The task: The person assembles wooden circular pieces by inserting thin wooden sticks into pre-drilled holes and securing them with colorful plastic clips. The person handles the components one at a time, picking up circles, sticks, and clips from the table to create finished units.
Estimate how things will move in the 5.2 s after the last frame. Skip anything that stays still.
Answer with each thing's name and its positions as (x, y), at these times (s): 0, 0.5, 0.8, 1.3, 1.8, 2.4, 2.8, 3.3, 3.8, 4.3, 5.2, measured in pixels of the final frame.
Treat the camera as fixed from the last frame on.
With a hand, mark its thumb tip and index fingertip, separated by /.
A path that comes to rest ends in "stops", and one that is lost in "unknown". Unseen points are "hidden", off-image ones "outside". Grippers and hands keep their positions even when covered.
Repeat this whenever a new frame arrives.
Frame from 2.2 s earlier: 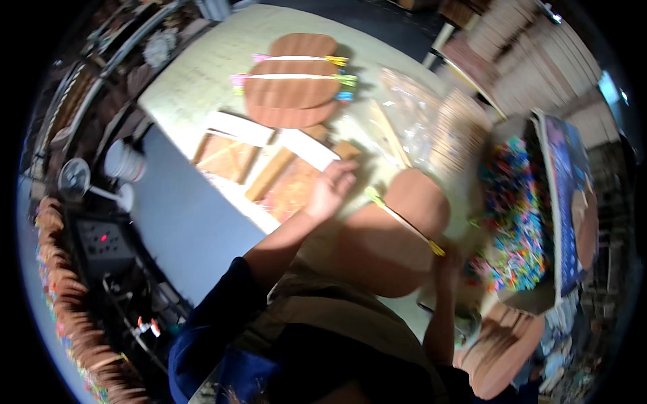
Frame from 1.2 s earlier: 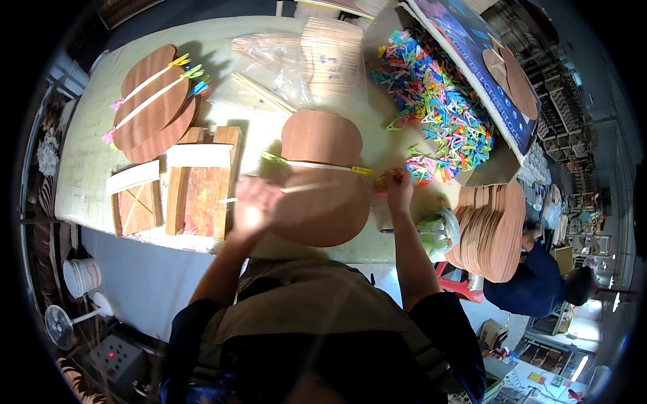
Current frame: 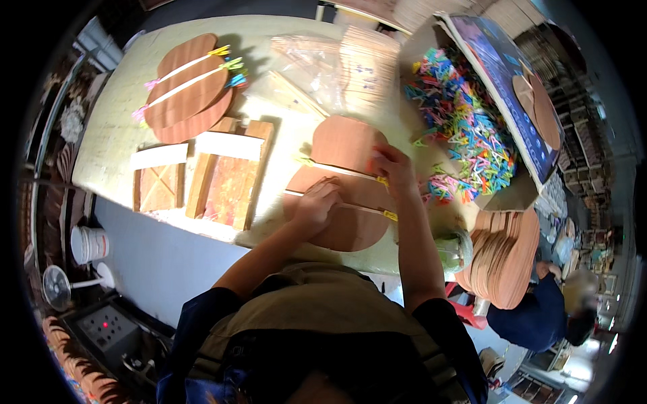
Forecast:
guitar-shaped wooden panel: (342, 184) (342, 184) (342, 184) (338, 185) (181, 76) stops
guitar-shaped wooden panel: hidden hidden hidden (514, 256) (554, 250) (343, 185) stops
thin wooden stick: (339, 204) (341, 204) (338, 202) (335, 202) (180, 80) stops
thin wooden stick: hidden hidden hidden hidden hidden hidden hidden (215, 142) (345, 171) (347, 172) hidden
yellow plastic clip: (390, 215) (390, 215) (390, 215) (391, 218) (234, 55) (228, 55) stops
orange plastic clip: (372, 162) (280, 188) (280, 189) (279, 189) (130, 111) (136, 107) stops
left hand: (338, 203)/(336, 201) (337, 200)/(342, 194) (337, 201)/(341, 194) (301, 231)/(300, 223) (156, 124)/(157, 120) (196, 152)/(190, 153) (222, 153)/(228, 156) (215, 147)/(218, 146) (350, 171)/(350, 171) (351, 172)/(351, 172) (358, 175)/(357, 174)
right hand: (375, 155)/(373, 146) (275, 190)/(275, 189) (373, 157)/(372, 140) (517, 283)/(521, 295) (546, 304)/(537, 290) (381, 233)/(377, 226) (420, 189)/(427, 180) (414, 186)/(422, 175) (403, 171)/(412, 176) (393, 184)/(389, 183) (362, 139)/(364, 135)

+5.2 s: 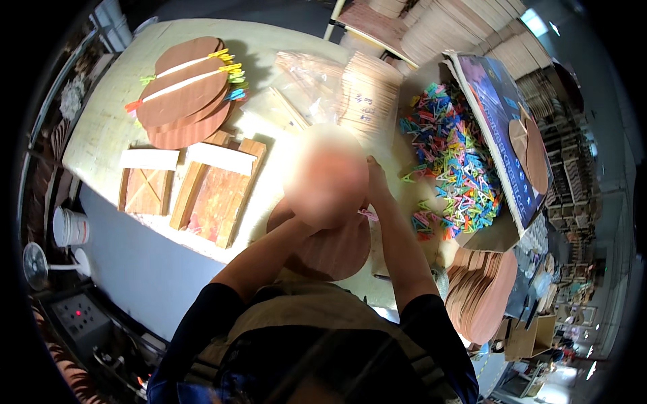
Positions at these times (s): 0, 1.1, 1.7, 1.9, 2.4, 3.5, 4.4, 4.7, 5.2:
thin wooden stick: hidden hidden hidden (152, 170) (316, 232) (322, 232) (339, 237) stops
blue plastic clip: hidden hidden hidden hidden hidden (396, 201) (302, 207) (265, 210) (257, 205)
left hand: (343, 208)/(342, 206) (339, 206)/(342, 199) (149, 168)/(151, 170) (139, 171)/(140, 170) (315, 232)/(314, 230) (322, 231)/(321, 231) (322, 228)/(327, 216) (325, 233)/(331, 230) (283, 256)/(281, 245)
right hand: (351, 170)/(353, 166) (382, 204)/(389, 195) (382, 230)/(383, 226) (381, 230)/(386, 227) (392, 240)/(389, 240) (398, 205)/(402, 196) (255, 210)/(254, 203) (360, 191)/(362, 176) (493, 318)/(490, 329)

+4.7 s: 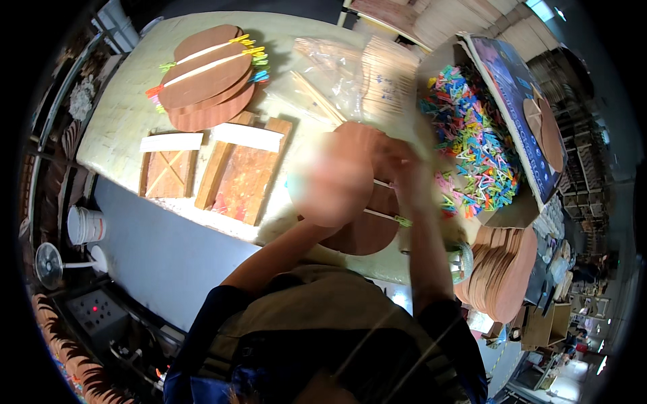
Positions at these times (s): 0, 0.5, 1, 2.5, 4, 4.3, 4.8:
guitar-shaped wooden panel: (356, 190) (353, 188) (223, 58) (198, 65) stops
guitar-shaped wooden panel: hidden (515, 276) (523, 286) (352, 189) stops
thin wooden stick: (378, 183) (377, 180) (219, 32) (195, 49) stops
thin wooden stick: (372, 212) (370, 212) (222, 59) (196, 65) stops
thin wooden stick: hidden hidden hidden hidden (359, 178) (358, 177) (333, 168)
pink plastic clip: (399, 189) (398, 187) (270, 20) (233, 34) stops
pink plastic clip: hidden hidden (168, 48) (159, 64) stops
green plastic clip: (403, 221) (402, 220) (292, 45) (248, 44) stops
blue plastic clip: (293, 185) (284, 182) (154, 85) (146, 89) stops
blue plastic clip: hidden hidden hidden hidden (404, 152) (363, 148) (321, 154)
left hand: (354, 206)/(360, 204) (311, 232)/(308, 222) (185, 108)/(182, 106) (236, 144)/(238, 147) (363, 180)/(362, 178) (364, 181)/(363, 181) (365, 175)/(372, 172)
right hand: (388, 163)/(389, 149) (514, 299)/(511, 311) (532, 328)/(524, 318) (411, 197)/(418, 200) (404, 150)/(404, 149) (360, 135)/(365, 129) (309, 146)/(308, 146)

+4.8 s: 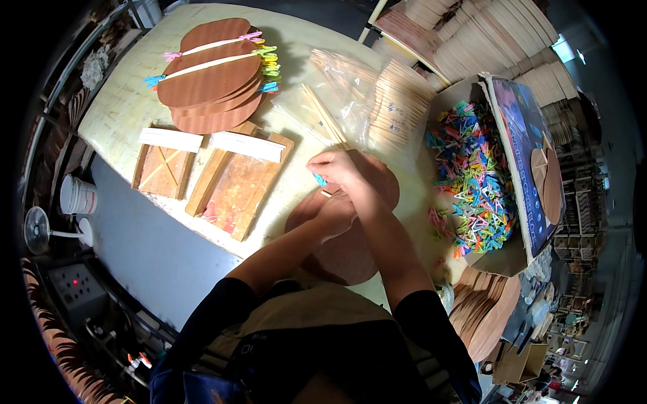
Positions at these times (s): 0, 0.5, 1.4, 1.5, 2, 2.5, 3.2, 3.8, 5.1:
guitar-shaped wooden panel: (347, 219) (347, 219) (347, 219) (347, 219) (347, 219) (347, 219) (347, 219) (347, 219) (272, 93)
thin wooden stick: (330, 195) (353, 210) (355, 209) (355, 209) (355, 209) (355, 209) (355, 209) (355, 209) (269, 69)
thin wooden stick: hidden hidden hidden (175, 150) (285, 197) (342, 238) (342, 238) (303, 217) (270, 107)
orange plastic clip: (390, 227) (390, 227) (390, 227) (390, 227) (390, 227) (390, 227) (390, 227) (390, 227) (331, 70)
blue plastic clip: (319, 180) (316, 185) (316, 185) (316, 185) (316, 185) (316, 185) (316, 185) hidden (207, 70)
pink plastic clip: hidden hidden hidden hidden (403, 252) (389, 260) (389, 260) hidden (352, 113)
green plastic clip: hidden hidden hidden hidden (413, 237) (413, 237) (353, 222) (285, 205) (186, 121)
left hand: (361, 206)/(368, 204) (357, 212)/(356, 211) (177, 142)/(180, 143) (178, 144)/(180, 144) (281, 198)/(282, 195) (335, 235)/(336, 234) (338, 235)/(337, 234) (335, 235)/(343, 230) (221, 157)/(219, 146)
right hand: (310, 168)/(309, 167) (427, 182)/(439, 179) (404, 236)/(407, 233) (404, 237)/(406, 234) (406, 255)/(406, 247) (393, 261)/(390, 263) (408, 221)/(417, 221) (275, 193)/(275, 193) (490, 337)/(489, 345)

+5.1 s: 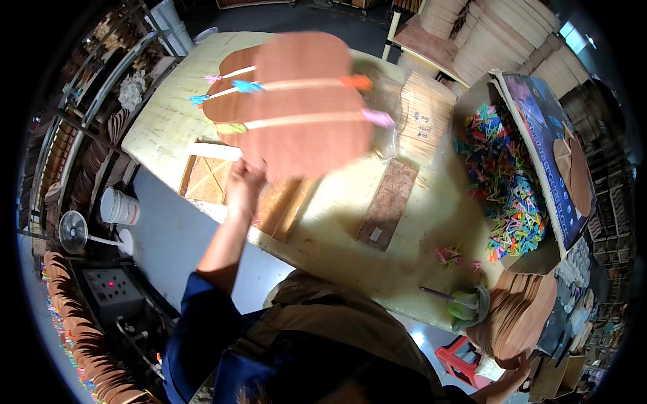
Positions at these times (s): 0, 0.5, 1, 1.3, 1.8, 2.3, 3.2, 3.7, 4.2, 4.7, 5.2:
guitar-shaped wooden panel: (305, 106) (245, 82) stops
guitar-shaped wooden panel: (528, 318) (521, 317) (520, 327) (525, 321) (380, 221) stops
thin wooden stick: (301, 84) (244, 66) stops
thin wooden stick: (305, 118) (240, 84) (246, 85) stops
thin wooden stick: hidden hidden hidden hidden hidden hidden (386, 209) (385, 208) (385, 207) (359, 197) (387, 209)
orange plastic clip: (355, 82) (274, 51) stops
blue plastic clip: (247, 87) (208, 80) stops
pink plastic clip: (377, 118) (292, 64) stops
green plastic clip: (231, 128) (199, 106) stops
green plastic clip: hidden hidden hidden hidden hidden hidden (444, 224) (443, 223) (401, 183) (348, 189) (349, 190)
left hand: (262, 163)/(260, 153) (230, 107)/(209, 113) (477, 339)/(504, 332) (466, 306)/(476, 286) (344, 209)/(347, 197) (276, 163)/(279, 164) (388, 211)/(388, 211) (388, 211)/(387, 211) (391, 211)/(389, 211) (393, 209)/(399, 204) (391, 213)/(392, 211)
right hand: (526, 344)/(525, 354) (520, 345)/(522, 346) (528, 361)/(528, 358) (528, 369)/(534, 365) (440, 248)/(447, 251) (438, 238)/(441, 232) (434, 223)/(429, 222) (438, 224)/(441, 226) (411, 173)/(420, 163) (334, 181)/(332, 178) (445, 205)/(458, 203)

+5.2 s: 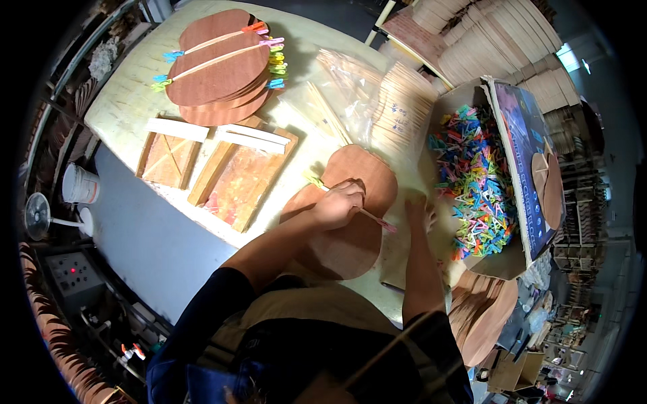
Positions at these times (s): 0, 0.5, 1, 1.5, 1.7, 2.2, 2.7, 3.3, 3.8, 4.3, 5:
guitar-shaped wooden panel: (343, 213) (343, 213) (343, 213) (343, 213) (343, 213) (343, 213) (343, 213) (343, 213) (343, 213) (346, 218) (214, 47)
thin wooden stick: (354, 206) (353, 209) (353, 209) (353, 209) (353, 209) (353, 209) (353, 209) (353, 209) (353, 209) (356, 211) (212, 28)
thin wooden stick: hidden hidden (181, 141) (331, 231) (333, 232) (339, 236) (339, 240) (338, 237) (340, 238) (340, 238) (213, 53)
pink plastic clip: (387, 226) (387, 226) (387, 226) (387, 226) (387, 226) (387, 226) (387, 226) (387, 226) (387, 226) (395, 228) (261, 18)
green plastic clip: (314, 180) (314, 180) (314, 180) (314, 180) (314, 180) (314, 180) (314, 180) (314, 180) (315, 184) (316, 188) (164, 43)
pink plastic clip: hidden hidden hidden (393, 253) (385, 261) (388, 262) (388, 262) hidden hidden (393, 261) (282, 40)
green plastic clip: hidden hidden (426, 240) (426, 240) (426, 240) (426, 240) (423, 204) (329, 192) (293, 219) (289, 219) (148, 76)
left hand: (357, 208)/(359, 207) (181, 136)/(177, 139) (170, 137)/(172, 137) (329, 231)/(328, 229) (334, 232)/(334, 232) (338, 237)/(340, 235) (335, 241)/(339, 240) (344, 241)/(350, 235) (341, 240)/(347, 235) (295, 252)/(286, 239) (174, 93)/(170, 92)
right hand: (412, 202)/(425, 201) (395, 237)/(401, 239) (395, 238)/(402, 240) (399, 255)/(396, 255) (388, 264)/(387, 264) (417, 240)/(429, 247) (418, 204)/(425, 200) (328, 183)/(330, 179) (295, 211)/(290, 186) (484, 344)/(491, 357) (480, 335)/(478, 344)

